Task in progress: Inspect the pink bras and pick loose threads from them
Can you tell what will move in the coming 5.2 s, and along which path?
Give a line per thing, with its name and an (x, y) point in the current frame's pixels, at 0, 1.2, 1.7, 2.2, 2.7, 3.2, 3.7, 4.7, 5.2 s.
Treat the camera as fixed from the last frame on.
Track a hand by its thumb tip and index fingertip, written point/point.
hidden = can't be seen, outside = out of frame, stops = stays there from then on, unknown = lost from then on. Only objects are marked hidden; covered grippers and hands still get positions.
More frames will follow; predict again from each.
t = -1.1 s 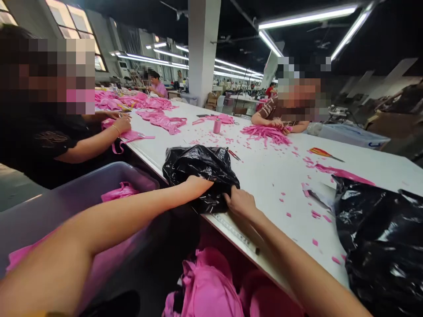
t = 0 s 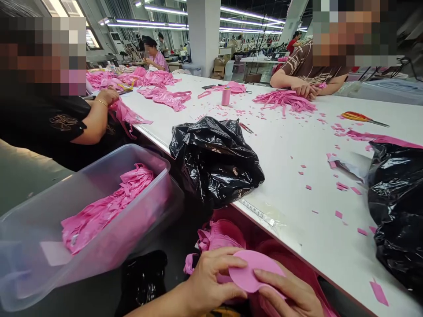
pink bra: (228, 247) (228, 247) (228, 247) (228, 247) (285, 303) (282, 302) (292, 301) (283, 303) (281, 306)
pink oval bra pad: (255, 270) (270, 310) outside (273, 315) (299, 285) hidden hidden hidden hidden
left hand: (248, 298)/(250, 265) outside/(278, 316) (262, 303)/(266, 309) (274, 310)/(265, 307) (291, 290)/(293, 296) (312, 295)/(315, 298) (322, 315)/outside (317, 293)/(308, 301) (315, 298)/(296, 299)
right hand: (260, 287)/(254, 272) (275, 309)/(270, 308) outside/(260, 299) outside/(266, 310) outside/(326, 303) outside outside outside outside

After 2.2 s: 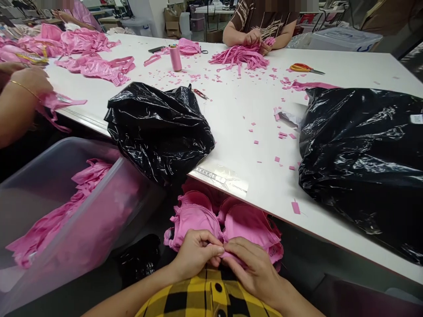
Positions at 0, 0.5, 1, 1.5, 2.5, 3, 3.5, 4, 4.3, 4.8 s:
pink bra: (221, 227) (233, 242) (232, 241) (231, 238) (229, 242) (228, 245) (231, 251) (229, 250) (229, 252) (230, 253)
pink oval bra pad: (226, 254) (250, 225) hidden hidden hidden hidden hidden hidden hidden hidden
left hand: (227, 250)/(222, 250) (243, 231)/(246, 235) (261, 229)/(264, 230) (264, 240)/(268, 241) (262, 226)/(258, 234) (262, 230)/(248, 235) (252, 239)/(253, 240) (259, 240)/(261, 241) stops
right hand: (228, 258)/(219, 253) (276, 237)/(267, 231) (296, 244)/(283, 235) (290, 249)/(271, 241) (270, 247)/(264, 250) (269, 248)/(260, 246) (270, 249)/(258, 245) (265, 247)/(265, 244) (273, 252)/(264, 239) (270, 252)/(261, 239)

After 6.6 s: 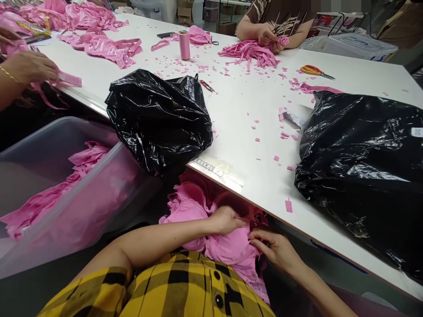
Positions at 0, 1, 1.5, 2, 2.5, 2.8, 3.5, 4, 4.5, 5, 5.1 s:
left hand: (247, 223)/(230, 225) (250, 241)/(247, 232) (248, 227)/(247, 225) (242, 234)/(240, 221) (235, 225)/(236, 217) (233, 228)/(236, 217) (241, 216)/(238, 226) (245, 218)/(242, 226) (244, 216)/(237, 225) (240, 242)/(246, 225) (238, 241)/(244, 226)
right hand: (251, 239)/(249, 245) (249, 238)/(246, 226) (246, 235)/(241, 230) (249, 232)/(247, 237) (248, 235)/(240, 228) (248, 234)/(242, 235) (251, 233)/(247, 231) (259, 235)/(255, 232) (253, 239)/(249, 239) (251, 237)/(251, 244) (251, 238)/(253, 248)

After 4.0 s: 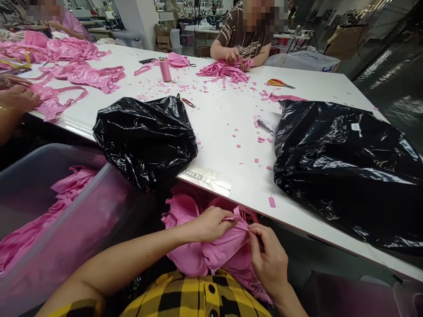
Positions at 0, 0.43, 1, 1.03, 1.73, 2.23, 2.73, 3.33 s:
pink bra: (208, 247) (208, 250) (205, 254) (205, 252) (201, 249) (203, 252) (210, 248) (209, 256)
left hand: (237, 221)/(235, 230) (236, 219)/(230, 230) (234, 245)/(240, 228) (233, 245)/(238, 229) (233, 226)/(216, 229) (242, 220)/(223, 234) (227, 234)/(224, 234) (227, 240)/(232, 242)
right hand: (251, 235)/(247, 233) (246, 241)/(243, 241) (244, 239)/(246, 246) (244, 240)/(248, 250) (238, 240)/(236, 235) (238, 242)/(241, 239) (235, 243)/(236, 244) (230, 257)/(235, 269)

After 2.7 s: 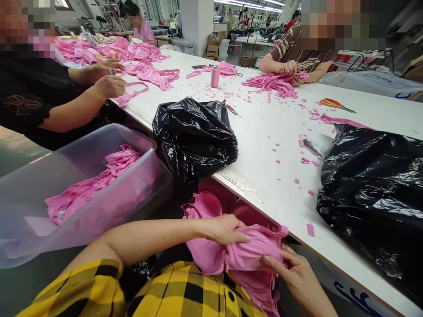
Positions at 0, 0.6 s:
left hand: (255, 242)/(249, 242) (253, 248)/(256, 253)
right hand: (262, 255)/(259, 256) (255, 265)/(256, 279)

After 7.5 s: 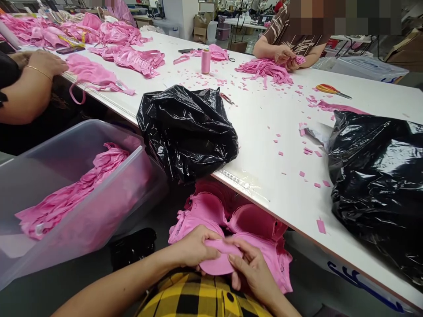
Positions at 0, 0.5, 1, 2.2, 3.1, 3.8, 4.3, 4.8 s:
pink oval bra pad: (221, 256) (220, 260) (219, 263) (217, 263) (217, 265) (216, 270) (213, 257) (205, 240)
left hand: (222, 257)/(229, 254) (225, 256)/(234, 257) (231, 262)/(226, 270) (222, 268)/(219, 272) (227, 255)/(228, 273) (226, 267)/(217, 281) (212, 255)/(212, 268) (197, 249)/(207, 238)
right hand: (229, 254)/(222, 245) (230, 251)/(226, 257) (232, 256)/(224, 259) (224, 266)/(223, 260) (234, 269)/(220, 256) (232, 273)/(217, 256) (219, 259)/(210, 253) (201, 237)/(206, 250)

